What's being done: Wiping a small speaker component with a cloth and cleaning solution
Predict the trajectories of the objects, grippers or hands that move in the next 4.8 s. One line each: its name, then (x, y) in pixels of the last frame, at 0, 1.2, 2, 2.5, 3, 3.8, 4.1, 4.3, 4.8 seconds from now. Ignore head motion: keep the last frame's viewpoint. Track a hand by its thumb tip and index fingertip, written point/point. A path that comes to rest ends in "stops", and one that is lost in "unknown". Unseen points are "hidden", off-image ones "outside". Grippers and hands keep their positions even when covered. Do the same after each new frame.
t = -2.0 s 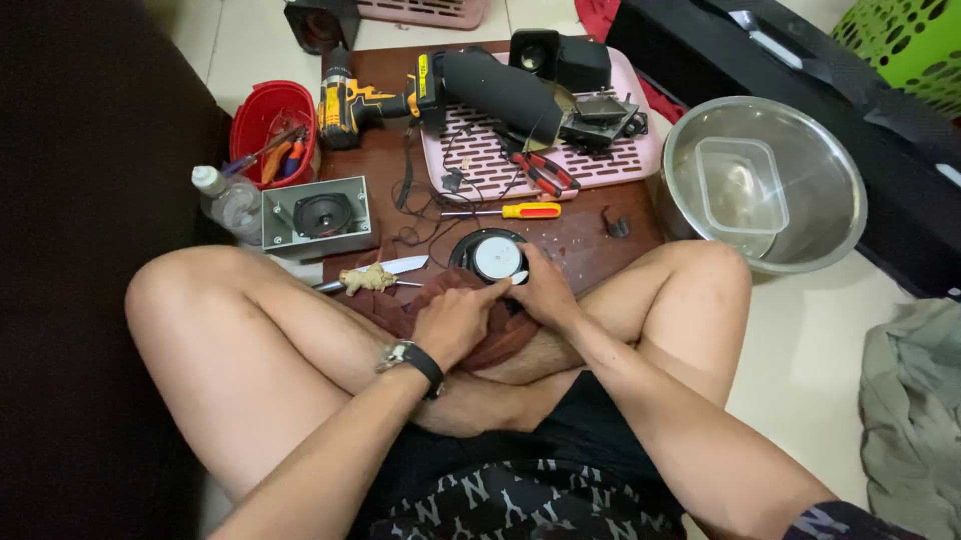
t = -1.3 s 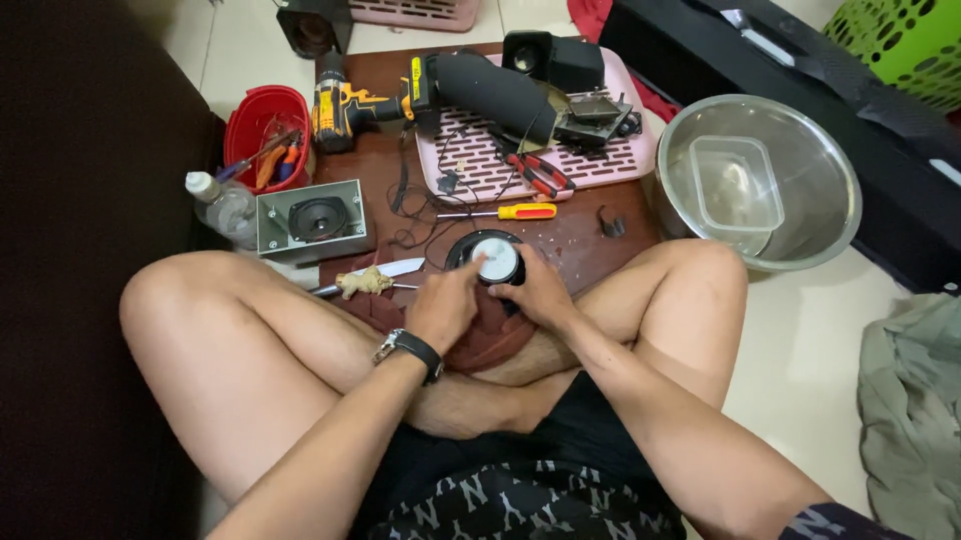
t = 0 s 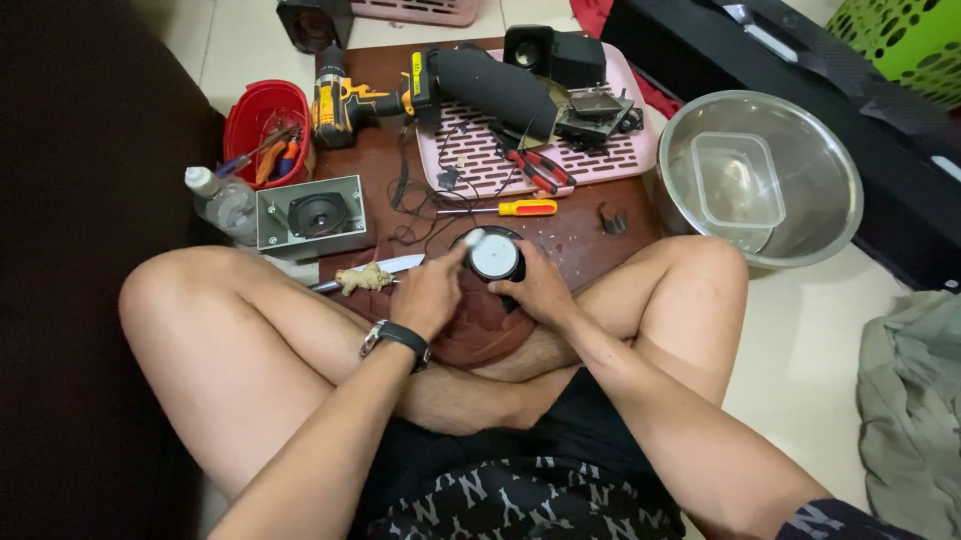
teal and white toothbrush: (456, 258) (400, 257) (455, 288) stops
clear plastic bottle with white cap: (227, 206) (227, 206) (222, 202) (202, 176) (325, 182) (429, 251) stops
left hand: (455, 270)/(470, 246) (415, 267)/(402, 240) (259, 186)/(233, 214) (238, 164)/(172, 193) (357, 187)/(284, 164) (452, 285)/(426, 229) (446, 284)/(430, 228) stops
right hand: (486, 287)/(508, 241) (487, 277)/(513, 236) (491, 267)/(518, 241) (489, 265)/(516, 240) (532, 258)/(528, 241) (524, 265)/(522, 250) (518, 271)/(521, 252) stops

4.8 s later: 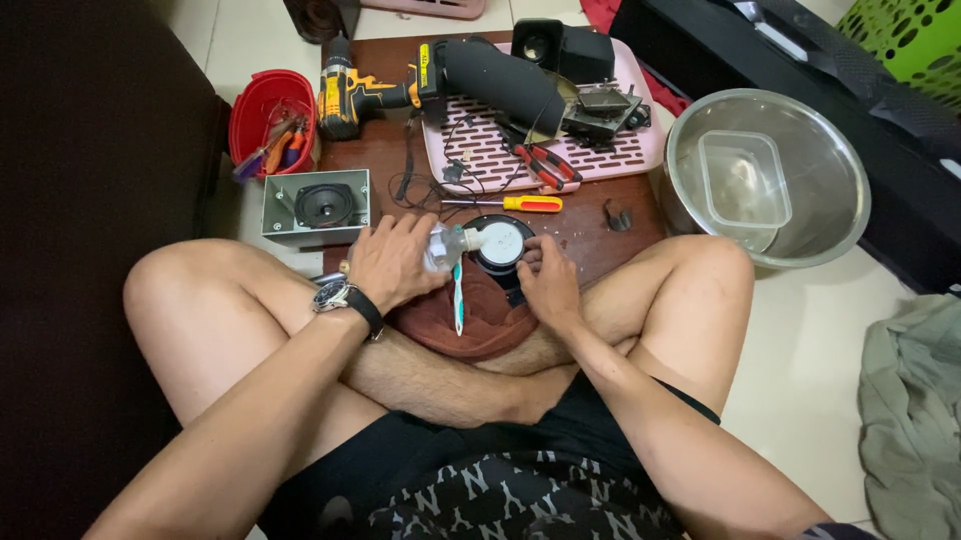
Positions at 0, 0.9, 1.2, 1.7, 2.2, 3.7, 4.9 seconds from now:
clear plastic bottle with white cap: (434, 247) (328, 130) (338, 98) (353, 128) stops
larger dark sandpaper piece: (617, 216) (617, 216) (617, 216) (593, 230) (565, 246) (457, 261) (470, 254)
left hand: (444, 276)/(435, 223) (356, 122)/(291, 113) (362, 92)/(304, 83) (377, 137)/(289, 105) (455, 221)/(439, 212) (450, 263)/(451, 264) (434, 252)/(459, 271)
right hand: (521, 266)/(527, 246) (529, 259)/(529, 247) (541, 247)/(541, 237) (586, 220)/(611, 203) (557, 223)/(568, 217) (473, 264)/(476, 259) (489, 260)/(483, 263)

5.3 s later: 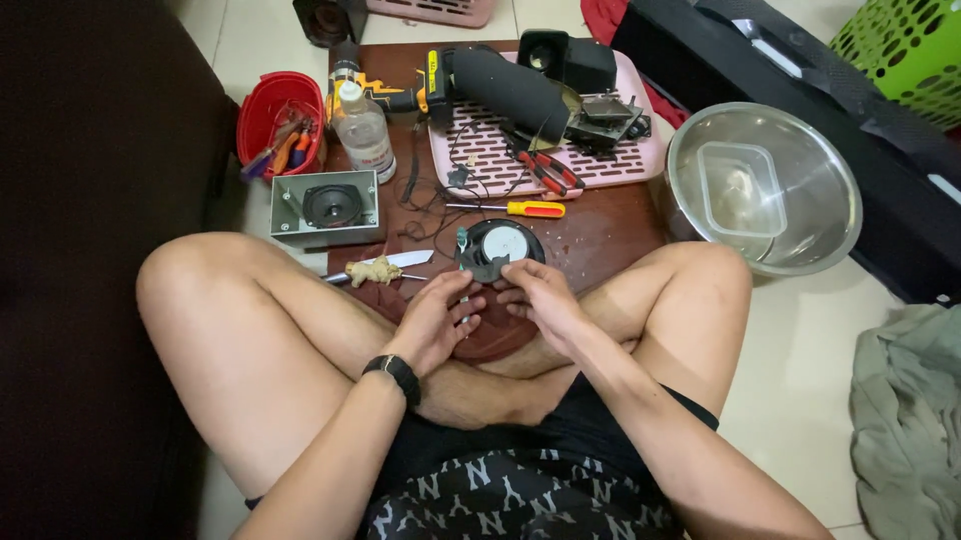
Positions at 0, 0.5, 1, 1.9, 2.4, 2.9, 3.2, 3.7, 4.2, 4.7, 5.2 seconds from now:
larger dark sandpaper piece: (485, 267) (547, 220) (619, 176) (619, 187) stops
small tan-backed sandpaper scrap: (458, 177) (458, 177) (458, 177) (455, 175) (476, 161) (494, 260) (508, 264) (500, 244) (505, 227) (512, 234) (512, 240)
left hand: (472, 274)/(469, 276) (463, 258)/(471, 264) (465, 240)/(474, 250) (455, 244)/(467, 256) (457, 246)/(468, 258) (490, 263)/(488, 262) (505, 273)/(498, 262) (511, 270)/(505, 253) (510, 247)/(506, 239) (520, 257)/(517, 240) (522, 265)/(516, 245)
right hand: (503, 269)/(499, 275) (566, 228)/(565, 229) (615, 185)/(615, 187) (464, 177)/(456, 182) (479, 165)/(472, 162) (487, 285)/(490, 255) (504, 278)/(517, 245) (525, 284)/(527, 251) stops

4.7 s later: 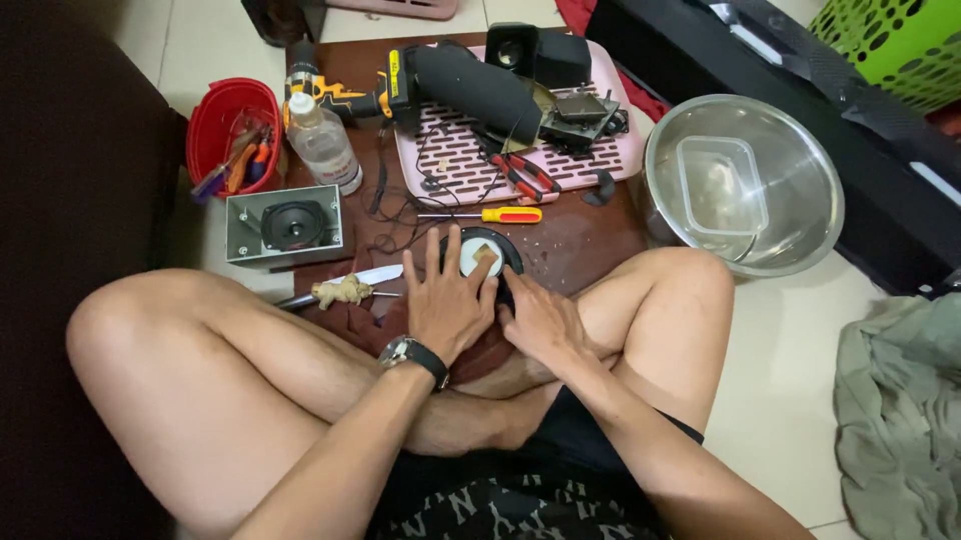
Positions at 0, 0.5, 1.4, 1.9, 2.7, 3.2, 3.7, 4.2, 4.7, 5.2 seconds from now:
small tan-backed sandpaper scrap: (485, 255) (485, 262) (472, 272) (464, 279) (465, 291) (469, 287) (465, 290) (463, 303) stops
round black speaker driver with silver magnet: (482, 258) (481, 262) (469, 275) (458, 282) (460, 287) (462, 281) stops
left hand: (495, 279)/(492, 258) (498, 287)/(491, 264) (504, 310)/(479, 280) (478, 297)/(474, 277) (482, 312)/(474, 289) (485, 302)/(476, 281) (481, 309)/(473, 284) (478, 320)/(475, 293) (480, 324)/(473, 295) (479, 296)/(465, 271)
right hand: (503, 307)/(504, 270) (504, 311)/(502, 269) (466, 297)/(477, 257) (461, 303)/(463, 264) (464, 303)/(463, 267) (474, 310)/(471, 264) (473, 308)/(465, 265) (471, 311)/(465, 264) (478, 318)/(472, 255) (477, 300)/(477, 265)

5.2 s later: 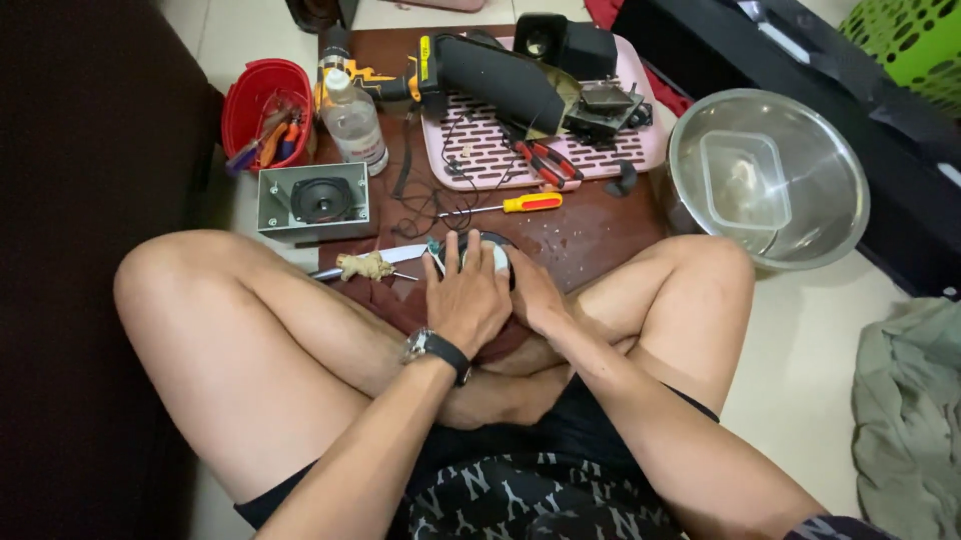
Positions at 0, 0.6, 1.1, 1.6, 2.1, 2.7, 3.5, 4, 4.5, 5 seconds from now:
small tan-backed sandpaper scrap: (489, 267) (489, 259) (485, 247) (488, 246) (493, 257) (487, 260) (452, 231) (469, 250) (488, 273) (484, 267)
left hand: (503, 270)/(489, 248) (499, 281)/(493, 261) (496, 263)/(490, 247) (501, 266)/(492, 246) (510, 279)/(500, 254) (497, 279)/(495, 258) (433, 238)/(437, 232) (449, 232)/(443, 231) (483, 282)/(487, 275) (451, 283)/(451, 247)
right hand: (499, 279)/(499, 245) (497, 287)/(503, 246) (496, 293)/(502, 246) (496, 286)/(501, 244) (509, 277)/(506, 240) (504, 298)/(509, 235) (497, 289)/(506, 250) (503, 289)/(510, 252) (493, 296)/(494, 264) (475, 308)/(490, 263)

